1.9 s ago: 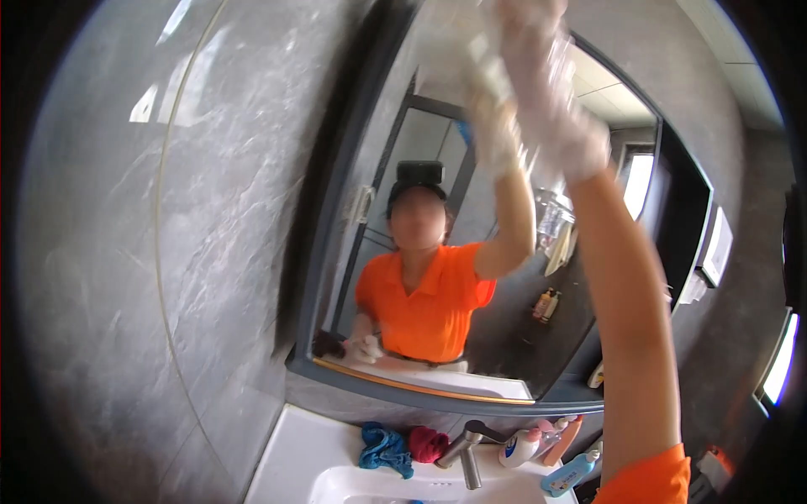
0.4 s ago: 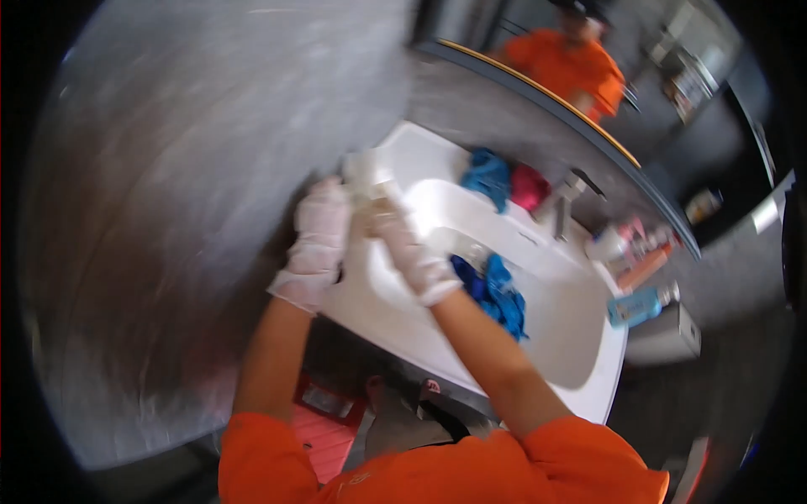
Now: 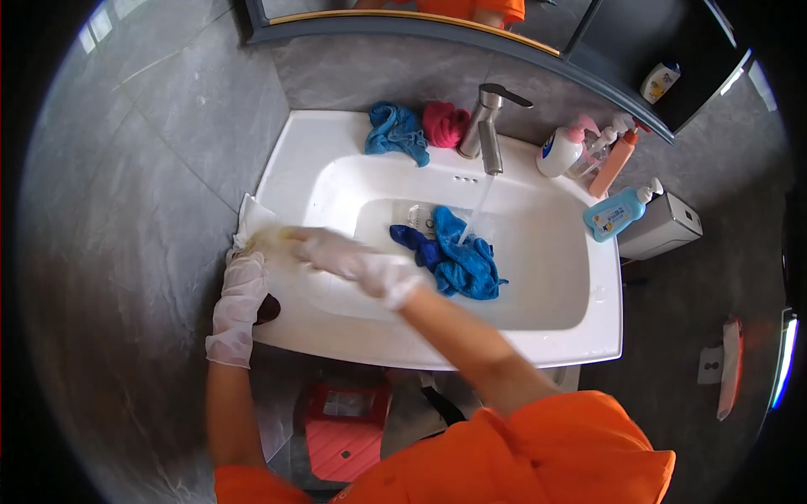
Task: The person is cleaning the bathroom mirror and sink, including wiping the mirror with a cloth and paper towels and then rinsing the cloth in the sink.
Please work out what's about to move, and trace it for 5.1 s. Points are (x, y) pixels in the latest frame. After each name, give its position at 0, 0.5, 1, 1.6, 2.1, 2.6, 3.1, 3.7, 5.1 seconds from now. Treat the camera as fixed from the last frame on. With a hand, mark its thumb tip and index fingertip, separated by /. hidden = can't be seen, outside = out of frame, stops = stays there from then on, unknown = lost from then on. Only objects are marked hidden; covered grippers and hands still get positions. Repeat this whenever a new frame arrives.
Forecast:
bright blue cloth: (464, 261) (475, 266) (478, 271) (515, 255) (515, 255) (515, 255) (488, 280) (471, 222) (459, 203)
navy blue cloth: (415, 243) (415, 243) (415, 243) (415, 243) (415, 243) (415, 243) (451, 252) (405, 231) (405, 231)
clear plastic wrapper: (416, 217) (416, 217) (421, 223) (441, 208) (581, 256) (589, 59) (592, 60) stops
left hand: (265, 261)/(269, 235) (276, 238)/(276, 228) (409, 234)/(411, 213) (431, 217)/(422, 202) (406, 232)/(400, 209) (405, 268)/(405, 246) (423, 254)/(418, 240) (450, 200)/(479, 209) (450, 182)/(452, 191)
right hand: (302, 238)/(296, 231) (486, 257)/(490, 247) (506, 280)/(510, 249) (467, 215)/(465, 204) (580, 248)/(582, 240) (620, 67)/(632, 67) (500, 287)/(515, 264) (481, 214)/(483, 205) (475, 186)/(474, 185)

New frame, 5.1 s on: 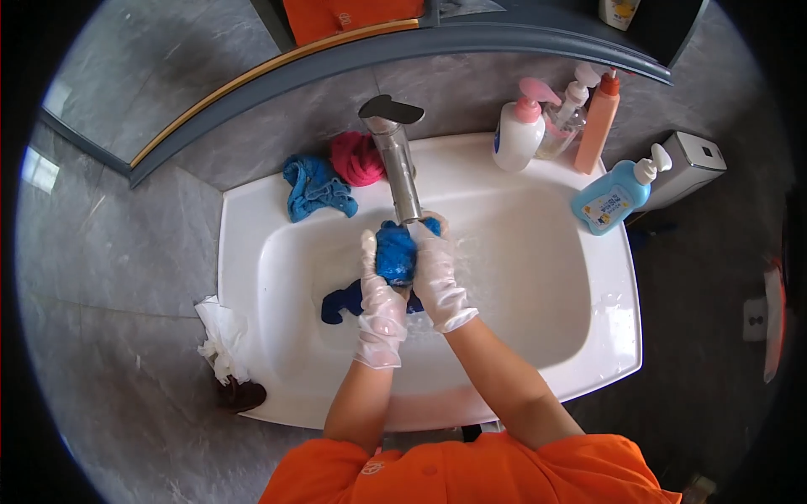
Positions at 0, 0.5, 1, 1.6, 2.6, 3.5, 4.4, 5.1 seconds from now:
bright blue cloth: (397, 251) (414, 274) (417, 284) (405, 308) (593, 354) (624, 319) stops
navy blue cloth: (345, 301) (345, 301) (345, 301) (345, 301) (397, 293) (428, 284) (420, 298) (443, 270)
left hand: (377, 233)/(388, 236) (426, 251)/(435, 264) (390, 243)/(425, 247) (437, 286)/(434, 306) (420, 286)/(418, 278) (397, 289)/(390, 278) (395, 282)/(387, 257) (390, 262)/(380, 246)
right hand: (415, 220)/(416, 215) (391, 313)/(397, 314) (431, 242)/(426, 240) (374, 359)/(384, 355) (598, 310)/(588, 307) (453, 281)/(451, 274) (434, 295)/(442, 271) (503, 253)/(510, 234)

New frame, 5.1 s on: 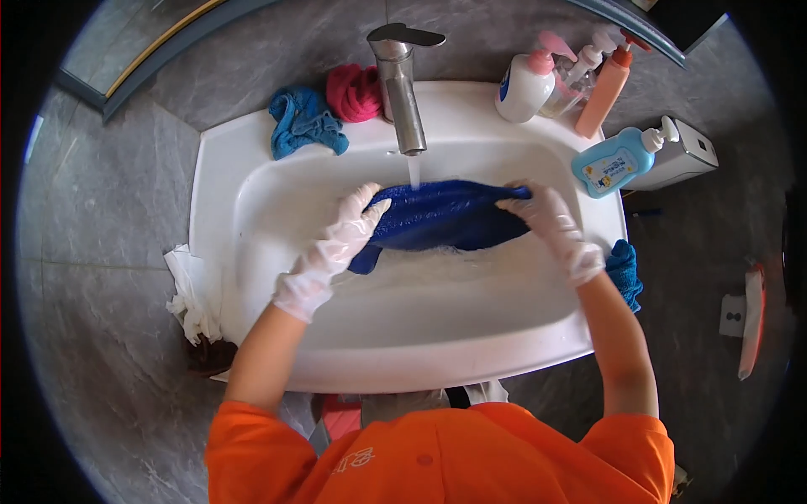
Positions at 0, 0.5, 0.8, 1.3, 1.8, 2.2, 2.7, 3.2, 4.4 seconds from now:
navy blue cloth: (441, 217) (411, 232) (380, 236) (413, 225) (434, 240) (459, 208) (454, 240) (455, 214) (609, 227)
teal blue cloth: (304, 121) (304, 121) (304, 121) (304, 121) (304, 121) (304, 121) (304, 121) (304, 121) (370, 233)
left hand: (386, 203)/(376, 186) (378, 218)/(375, 220) (368, 202)/(392, 205) (390, 242)/(370, 199) (421, 265)/(409, 210) (435, 223)/(445, 198) (475, 192)/(478, 199) (468, 216)/(458, 222) (359, 229)/(365, 209)
right hand: (503, 206)/(510, 189) (449, 225)/(462, 204) (342, 264)/(352, 240) (459, 217)/(464, 197) (466, 218)/(470, 214) (509, 182)/(490, 191) (447, 249)/(421, 257) (409, 255)/(415, 248) (384, 248)/(389, 206)

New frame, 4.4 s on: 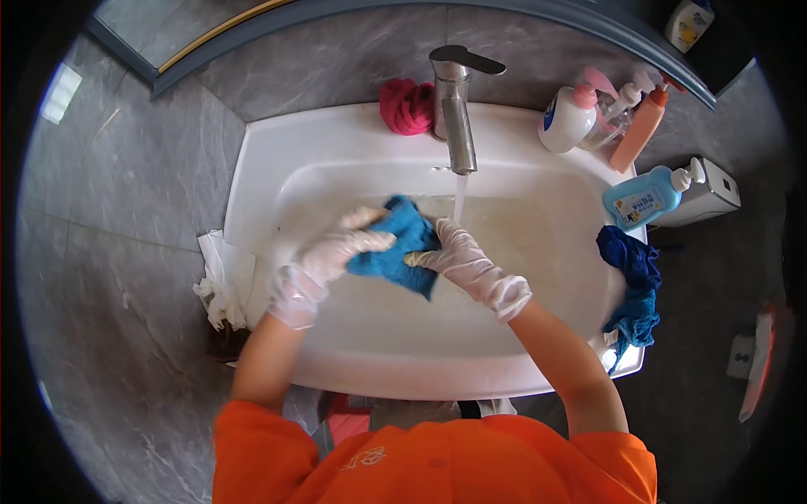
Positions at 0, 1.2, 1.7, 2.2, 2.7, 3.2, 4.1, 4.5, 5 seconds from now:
teal blue cloth: (397, 246) (491, 170) (469, 264) (433, 255) (455, 253) (435, 248) (434, 233) (421, 224) (412, 226)
left hand: (388, 240)/(395, 222) (394, 127)/(383, 162) (432, 294)/(426, 274) (401, 260)/(399, 227) (406, 233)/(375, 221) (404, 264)/(395, 223) (402, 245)/(393, 203) (405, 202)/(414, 201) (420, 188)/(446, 200)
right hand: (410, 261)/(417, 221) (620, 146)/(607, 142) (503, 295)/(506, 281) (431, 249)/(422, 247) (527, 242)/(528, 231) (459, 251)/(474, 207) (463, 237)/(474, 207) (450, 215)/(450, 209) (418, 190)/(429, 187)

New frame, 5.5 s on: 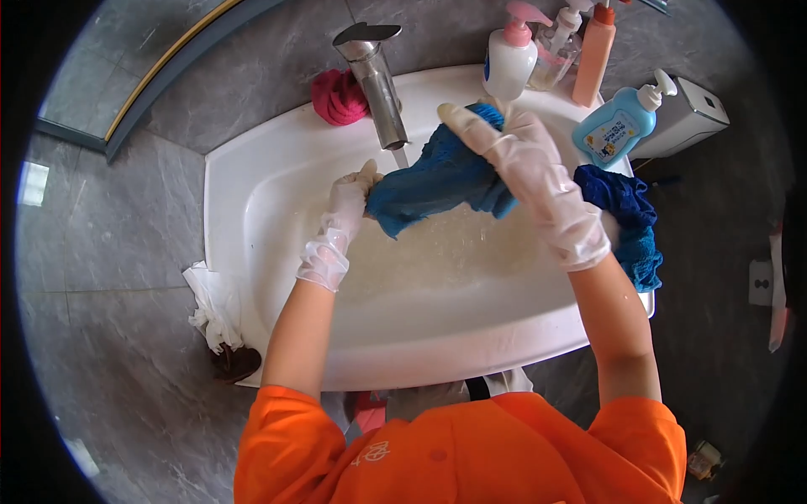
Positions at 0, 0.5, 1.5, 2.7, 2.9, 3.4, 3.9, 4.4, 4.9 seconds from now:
teal blue cloth: (444, 174) (475, 168) (468, 181) (489, 153) (509, 142) (585, 121) (583, 155) (594, 173) (401, 191)
left hand: (371, 170)/(381, 186) (445, 202)/(435, 182) (433, 169)/(443, 178) (423, 193)/(436, 190) (419, 201)/(431, 197) (356, 226)/(350, 223) (391, 200)/(385, 187) (395, 197)/(398, 176) (340, 165)/(358, 168)
right hand: (448, 113)/(461, 142) (471, 108)/(473, 133) (502, 120)/(486, 135) (539, 107)/(521, 110) (549, 102)/(529, 101) (605, 90)/(592, 87) (618, 114)/(604, 112) (643, 130)/(619, 131) (440, 164)/(438, 172)

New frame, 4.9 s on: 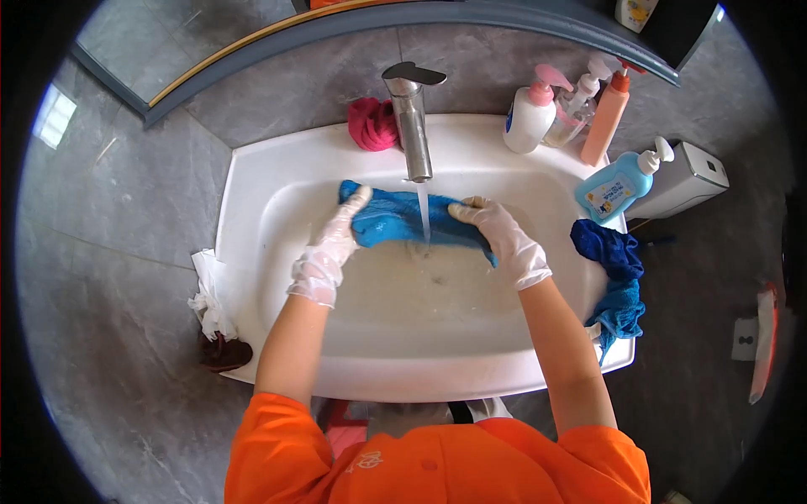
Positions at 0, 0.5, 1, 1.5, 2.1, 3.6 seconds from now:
teal blue cloth: (414, 219) (377, 215) (405, 217) (387, 220) (412, 216) (386, 209)
left hand: (362, 185)/(376, 192) (342, 188)/(362, 185) (392, 204)/(415, 207) (380, 199)/(403, 196) (378, 197)/(411, 195) (314, 180)/(338, 161)
right hand: (454, 201)/(449, 207) (402, 192)/(385, 202) (401, 194)/(407, 196) (384, 216)/(396, 195) (384, 225)/(394, 205) (470, 210)/(454, 203)

